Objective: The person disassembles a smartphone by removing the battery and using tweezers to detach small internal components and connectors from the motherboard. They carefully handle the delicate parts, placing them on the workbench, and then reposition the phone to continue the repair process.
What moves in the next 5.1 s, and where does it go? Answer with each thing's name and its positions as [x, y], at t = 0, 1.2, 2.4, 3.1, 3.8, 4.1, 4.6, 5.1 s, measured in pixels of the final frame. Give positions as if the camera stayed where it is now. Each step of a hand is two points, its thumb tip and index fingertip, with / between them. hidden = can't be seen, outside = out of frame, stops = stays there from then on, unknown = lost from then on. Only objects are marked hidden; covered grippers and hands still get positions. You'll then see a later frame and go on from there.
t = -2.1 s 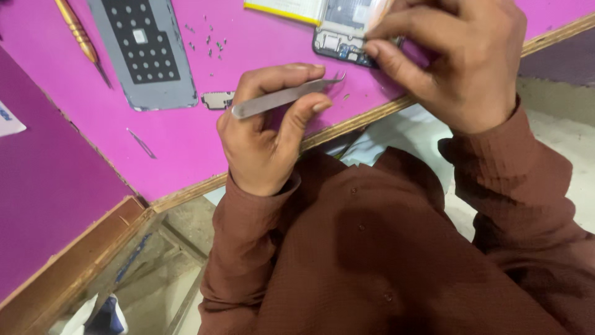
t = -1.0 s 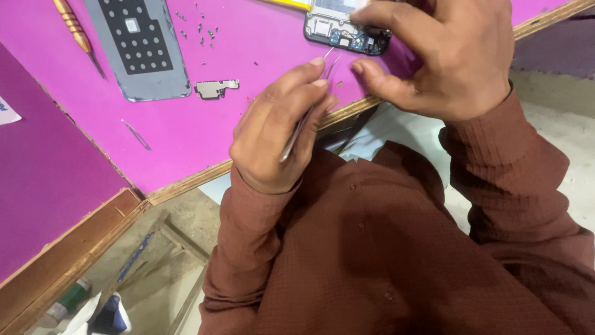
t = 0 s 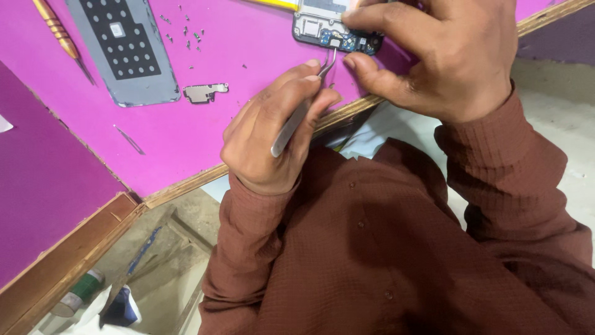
curved metal tweezers: [303, 108] [316, 116] [283, 103] [258, 94] [256, 75] [266, 76] [305, 114] [334, 121]
opened smartphone chassis: [337, 17] [344, 8] [333, 9] outside outside outside outside outside
left hand: [337, 93]/[308, 77] [339, 99]/[323, 88] [298, 88]/[295, 73] [290, 97]/[263, 74] [287, 78]/[261, 61] [297, 81]/[272, 67] [329, 111]/[320, 93] [339, 124]/[343, 104]
right hand: [364, 57]/[366, 27] [360, 51]/[371, 22] [371, 51]/[365, 37] [361, 56]/[359, 36] [368, 72]/[366, 37] [386, 55]/[366, 37] [383, 50]/[368, 24] [387, 46]/[377, 22]

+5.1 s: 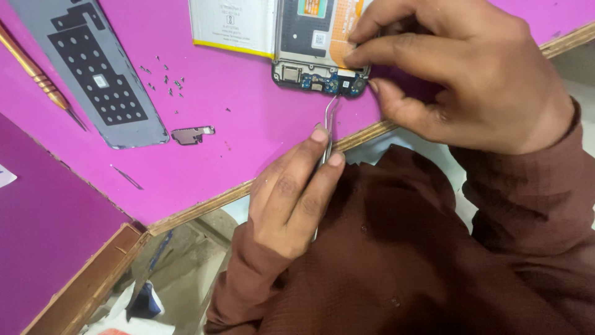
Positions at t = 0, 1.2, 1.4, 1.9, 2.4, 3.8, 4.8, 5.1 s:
curved metal tweezers: [324, 163] [309, 153] [293, 143] [287, 131] [278, 124] [273, 123] [279, 135] [267, 120]
left hand: [331, 162]/[332, 149] [330, 148]/[317, 133] [315, 140]/[305, 123] [302, 131]/[300, 120] [295, 123]/[291, 107] [291, 115]/[287, 100] [293, 128]/[288, 121] [283, 107]/[269, 95]
right hand: [374, 80]/[360, 61] [383, 86]/[357, 62] [381, 90]/[360, 64] [369, 102]/[362, 67] [370, 99]/[362, 68] [359, 106]/[357, 66] [345, 106]/[355, 64] [348, 103]/[358, 64]

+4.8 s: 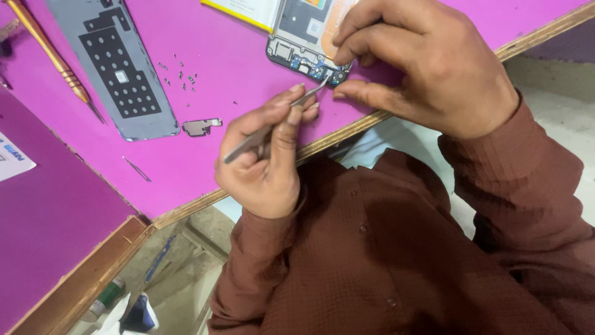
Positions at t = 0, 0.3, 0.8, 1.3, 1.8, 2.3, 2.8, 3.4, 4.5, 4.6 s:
curved metal tweezers: [277, 121] [267, 109] [264, 107] [272, 119] [262, 113] [264, 111] [273, 121] [259, 106] [257, 109] [261, 111]
opened smartphone chassis: [321, 23] [319, 21] [325, 22] [324, 23] [319, 21] [310, 20] [305, 23] [310, 27] [303, 25] [305, 22]
small blue circuit board: [313, 70] [313, 70] [313, 70] [313, 70] [313, 70] [313, 70] [313, 70] [313, 70] [300, 60] [307, 63]
left hand: [290, 115]/[286, 109] [282, 97]/[271, 86] [274, 95]/[268, 85] [286, 109]/[281, 106] [272, 103]/[264, 92] [281, 100]/[274, 97] [291, 110]/[287, 103] [274, 94]/[266, 82] [269, 98]/[264, 91] [270, 102]/[264, 95]
right hand: [336, 97]/[344, 58] [339, 95]/[346, 58] [338, 95]/[345, 58] [337, 92]/[345, 61] [335, 93]/[341, 60] [342, 64]/[342, 54] [343, 58]/[348, 47] [344, 58]/[347, 47] [341, 55]/[346, 41] [341, 51]/[346, 40]

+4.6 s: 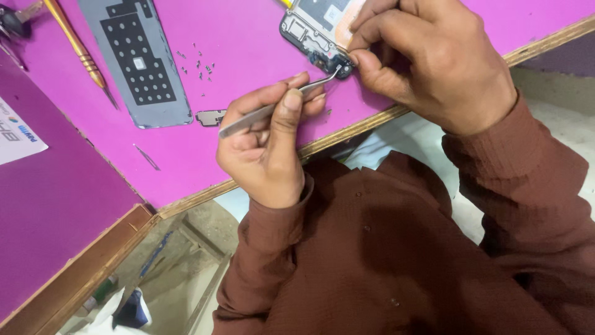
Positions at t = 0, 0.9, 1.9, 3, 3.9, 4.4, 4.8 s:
curved metal tweezers: [279, 105] [130, 154] [111, 128] stops
opened smartphone chassis: [337, 17] [318, 49] stops
small blue circuit board: [326, 62] [299, 63] [303, 104] [295, 136] [305, 155] [294, 158] [303, 156]
left hand: [287, 99]/[282, 92] [152, 149]/[135, 145] [268, 165]/[236, 130] [272, 151]/[278, 132] [281, 168]/[278, 143] [279, 168]/[273, 147] [286, 166]/[279, 145]
right hand: [358, 54]/[363, 44] [319, 88]/[318, 66] [333, 110]/[327, 98] [318, 146]/[317, 126] [329, 136]/[336, 131] [321, 171]/[317, 148] [325, 159]/[322, 137]

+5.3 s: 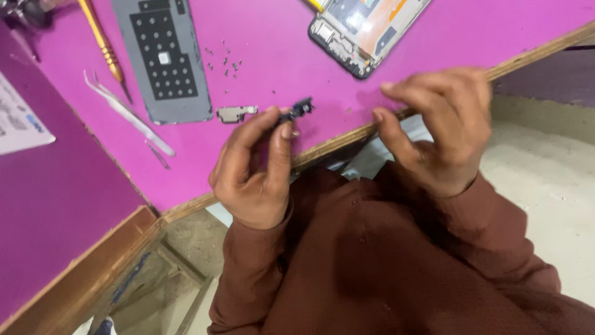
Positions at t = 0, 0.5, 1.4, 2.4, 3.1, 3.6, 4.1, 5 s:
opened smartphone chassis: [374, 23] [378, 4] [362, 22] [362, 22] [362, 22] [362, 22] [383, 4] [375, 15]
small blue circuit board: [294, 113] [286, 57] [333, 121] [363, 183] [357, 172] [333, 126] [295, 86] [296, 66]
left hand: [284, 125]/[272, 109] [289, 78]/[275, 68] [311, 143]/[303, 131] [336, 203]/[337, 187] [333, 174]/[331, 168] [316, 130]/[310, 112] [287, 95]/[274, 82] [325, 73]/[323, 47]
right hand: [370, 113]/[385, 92] [357, 89]/[362, 74] [373, 126]/[371, 97] [386, 181]/[376, 182] [370, 179]/[374, 156] [352, 132]/[349, 113] [352, 84]/[356, 63] [358, 76]/[362, 57]

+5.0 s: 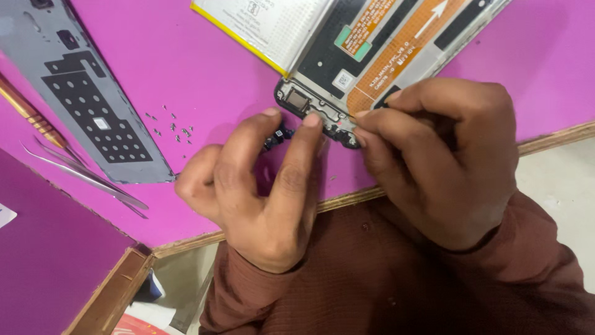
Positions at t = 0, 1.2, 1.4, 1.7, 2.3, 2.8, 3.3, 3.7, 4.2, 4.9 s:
opened smartphone chassis: [395, 47] [386, 62] [393, 58] [387, 66] [367, 86] [443, 107] [441, 106] [437, 104] [424, 92] [409, 100]
phone battery with yellow edge: [265, 22] [265, 22] [265, 22] [265, 22] [239, 33] [291, 82] [305, 91] [300, 88] [288, 83] [313, 73]
small blue circuit board: [276, 138] [262, 207] [259, 223] stops
left hand: [319, 130]/[313, 114] [326, 135]/[309, 114] [323, 142]/[315, 104] [386, 166]/[305, 82] [371, 165]/[253, 168] [508, 258]/[340, 272] [460, 256]/[358, 272] [451, 251]/[358, 239] [404, 229]/[354, 223] [341, 217]/[279, 183]
right hand: [366, 137]/[372, 117] [359, 137]/[364, 119] [382, 129]/[383, 111] [393, 137]/[391, 119] [442, 134]/[454, 130] [424, 180]/[459, 137] [425, 191]/[485, 144] [425, 180]/[479, 138] [418, 152]/[463, 130] [391, 159]/[409, 159]

